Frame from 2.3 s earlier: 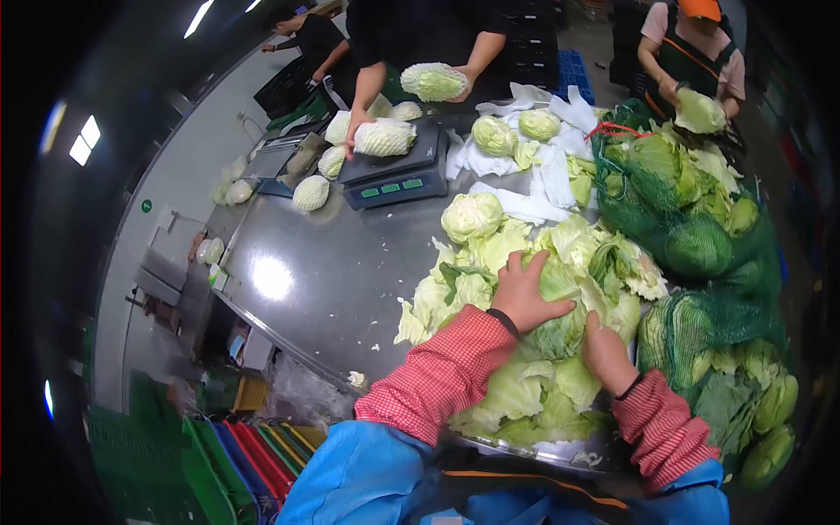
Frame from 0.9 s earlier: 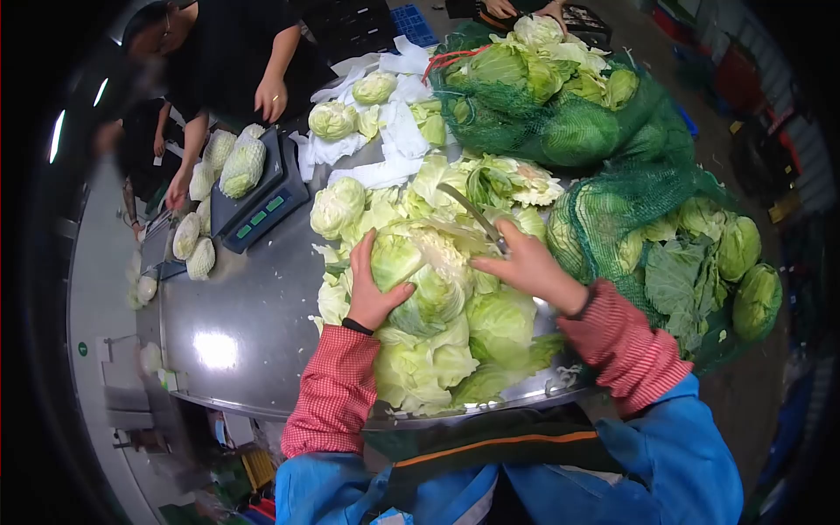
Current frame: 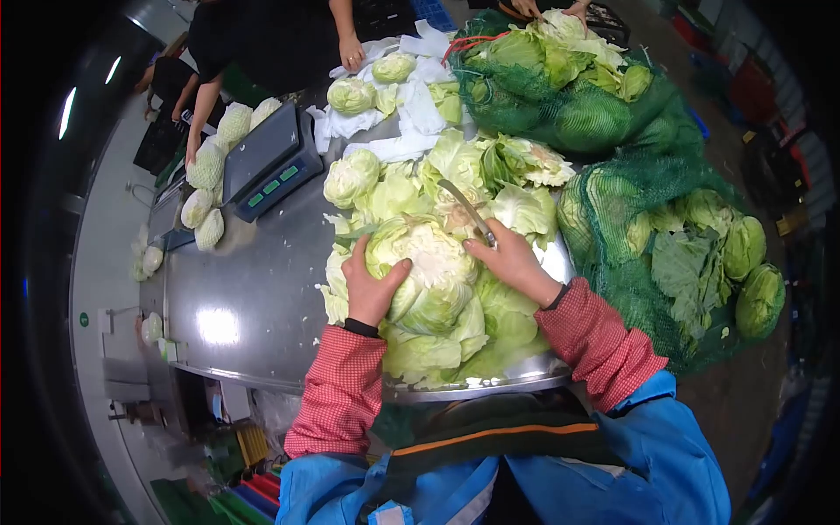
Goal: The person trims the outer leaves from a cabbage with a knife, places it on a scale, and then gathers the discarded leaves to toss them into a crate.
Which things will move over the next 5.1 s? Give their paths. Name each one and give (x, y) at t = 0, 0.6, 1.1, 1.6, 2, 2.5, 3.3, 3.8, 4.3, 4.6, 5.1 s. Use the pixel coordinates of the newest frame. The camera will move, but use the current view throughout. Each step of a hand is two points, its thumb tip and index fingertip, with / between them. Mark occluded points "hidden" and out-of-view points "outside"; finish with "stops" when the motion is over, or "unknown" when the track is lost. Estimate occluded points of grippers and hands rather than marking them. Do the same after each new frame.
large cabbage head: (420, 273) (420, 312) (415, 297) (418, 303) (414, 318) (392, 286) (470, 288) (473, 289) (454, 296) (434, 278) (430, 264)
curved knife: (470, 214) (363, 300) (454, 224) (455, 261) (463, 265) (488, 192) (514, 258) (553, 265) (525, 219) (497, 235) (528, 252)
left hand: (407, 266)/(363, 239) (415, 329)/(357, 288) (388, 302)/(356, 267) (392, 282)/(370, 259) (373, 309)/(357, 291) (344, 319)/(358, 296) (469, 285)/(429, 253) (460, 282)/(416, 251) (423, 306)/(400, 272) (400, 302)/(388, 276) (389, 276)/(402, 261)
right hand: (464, 248)/(479, 233) (408, 268)/(403, 261) (475, 250)/(480, 248) (453, 300)/(474, 265) (471, 306)/(475, 272) (482, 228)/(503, 199) (520, 286)/(524, 273) (549, 286)/(554, 287) (536, 251)/(538, 239) (492, 270)/(516, 242) (523, 294)/(537, 272)

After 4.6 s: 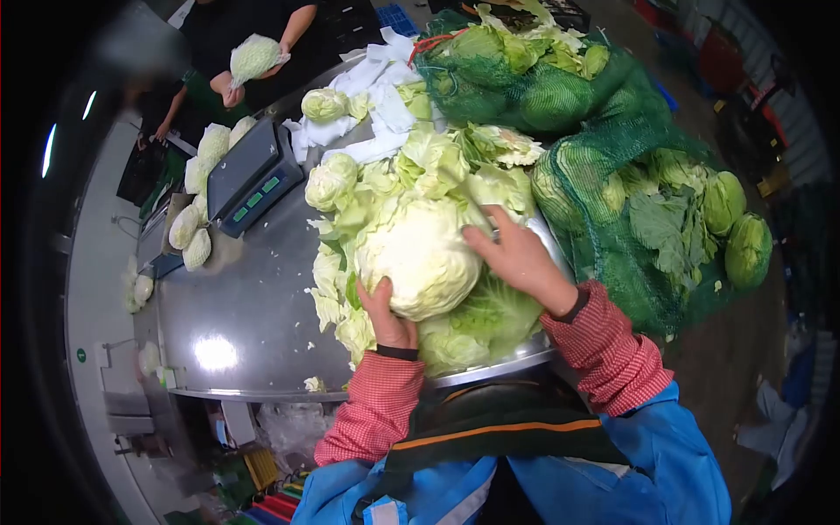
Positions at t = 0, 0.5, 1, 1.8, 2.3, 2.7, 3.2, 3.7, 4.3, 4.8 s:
large cabbage head: (417, 259) (413, 249) (431, 279) (439, 280) (428, 301) (416, 247) (442, 255) (450, 256) (449, 251) (453, 263)
curved knife: (472, 206) (507, 226) (466, 262) (452, 218) (463, 186) (469, 182) (467, 241) (491, 187) (489, 181) (484, 200)
left hand: (386, 284)/(373, 263) (374, 263)/(386, 250) (402, 255)/(396, 240) (416, 266)/(396, 243) (390, 307)/(384, 278) (349, 302)/(346, 274) (425, 246)/(388, 232) (430, 248)/(389, 232) (430, 237)/(392, 224) (452, 274)/(400, 235)
right hand: (471, 239)/(492, 212) (508, 267)/(518, 246) (504, 275)/(508, 271) (472, 240)/(478, 225) (475, 210)/(483, 199) (477, 213)/(465, 226) (500, 259)/(508, 256) (502, 205)/(510, 208) (497, 211)/(507, 208) (478, 192)/(477, 185)

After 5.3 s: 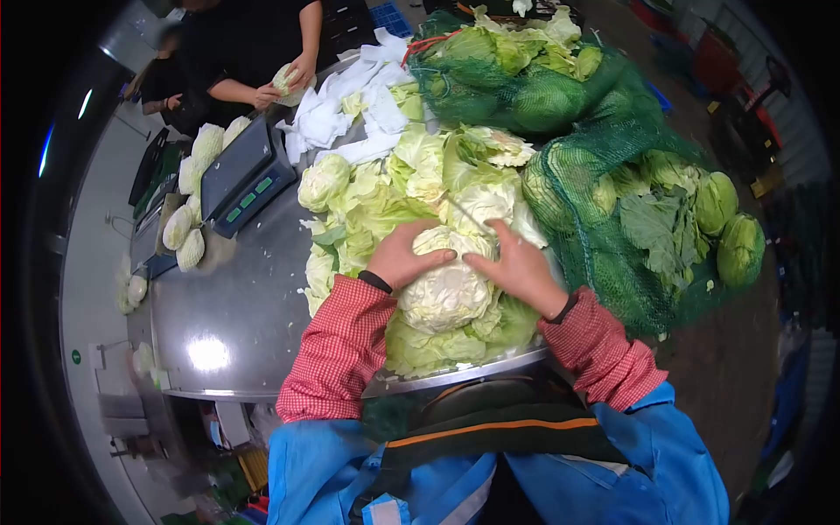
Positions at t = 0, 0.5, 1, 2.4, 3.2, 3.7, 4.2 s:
large cabbage head: (446, 278) (438, 295) (432, 337) (432, 278) (402, 268) (396, 255) (418, 278)
curved knife: (470, 219) (471, 226) hidden hidden (428, 200) (446, 224) (457, 203)
left hand: (450, 261)/(430, 220) (426, 296)/(411, 255) (433, 355)/(420, 293) (422, 276)/(375, 259) (356, 284)/(362, 258) (344, 282)/(370, 254) (379, 272)/(378, 252)
right hand: (475, 258)/(495, 230) (484, 271)/(488, 245) (457, 220)/(464, 200) (455, 235)/(452, 220) (426, 248)/(448, 223) (447, 265)/(452, 242) (469, 224)/(466, 239)

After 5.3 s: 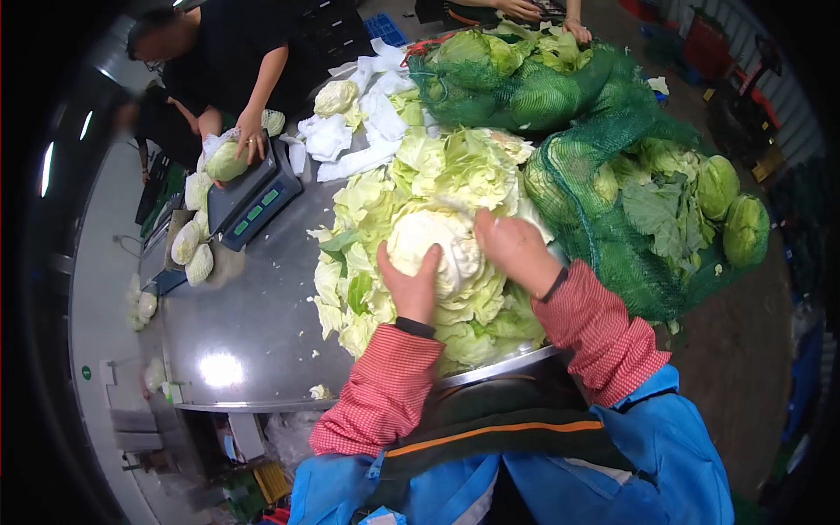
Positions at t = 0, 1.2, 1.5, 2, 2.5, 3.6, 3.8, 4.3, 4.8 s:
large cabbage head: (438, 256) (463, 302) (432, 283) (392, 262) (410, 255) (288, 268) (299, 255) (299, 255) hidden
curved knife: (457, 206) (459, 177) (460, 226) (453, 204) (459, 191) hidden hidden hidden (476, 201)
bunch of loose cabbage leaves: (430, 273) (430, 273) (430, 273) (430, 273) (430, 273) (430, 273) (430, 268) (415, 255) (415, 200)
left hand: (438, 249)/(387, 243) (467, 336)/(418, 289) (422, 289)/(383, 261) (337, 285)/(383, 251) (330, 284)/(332, 256) (297, 273)/(301, 282) (351, 252)/(342, 254) (372, 254)/(385, 249) (317, 230)/(357, 200)
right hand: (486, 229)/(491, 222) (468, 205)/(483, 195) (461, 266)/(481, 216) (447, 258)/(460, 201) (463, 238)/(451, 228) (523, 276)/(540, 261) (501, 259)/(514, 249) (459, 256)/(465, 234) (464, 220)/(465, 173)

